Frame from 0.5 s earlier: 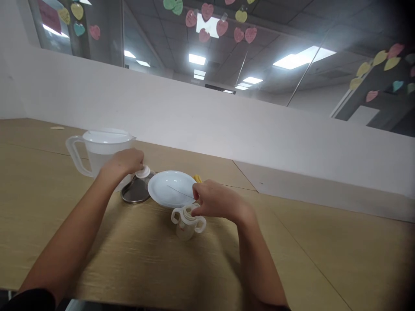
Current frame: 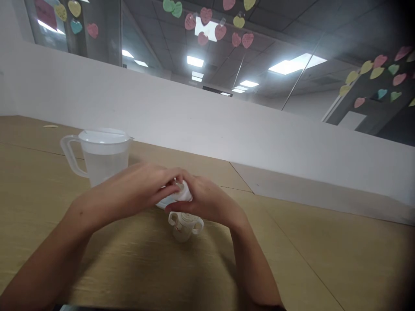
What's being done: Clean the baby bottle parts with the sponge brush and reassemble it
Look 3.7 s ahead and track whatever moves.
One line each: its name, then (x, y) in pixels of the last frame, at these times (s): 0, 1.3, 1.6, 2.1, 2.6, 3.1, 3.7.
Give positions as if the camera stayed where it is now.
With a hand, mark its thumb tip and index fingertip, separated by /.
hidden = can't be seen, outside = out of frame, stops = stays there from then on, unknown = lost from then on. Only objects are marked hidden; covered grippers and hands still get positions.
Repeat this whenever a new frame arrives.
bottle nipple with white screw ring: (182, 190) (184, 182) (188, 177) (202, 195) (188, 209) stops
left hand: (177, 184)/(173, 190) (172, 177)/(174, 179) (180, 175)/(182, 176) (183, 225)/(195, 206) (181, 225)/(187, 209) stops
right hand: (168, 207)/(171, 182) (168, 196)/(178, 147) (177, 187)/(182, 161) (199, 204)/(194, 196) (193, 214)/(187, 206) (192, 203)/(185, 204) (195, 205)/(189, 204)

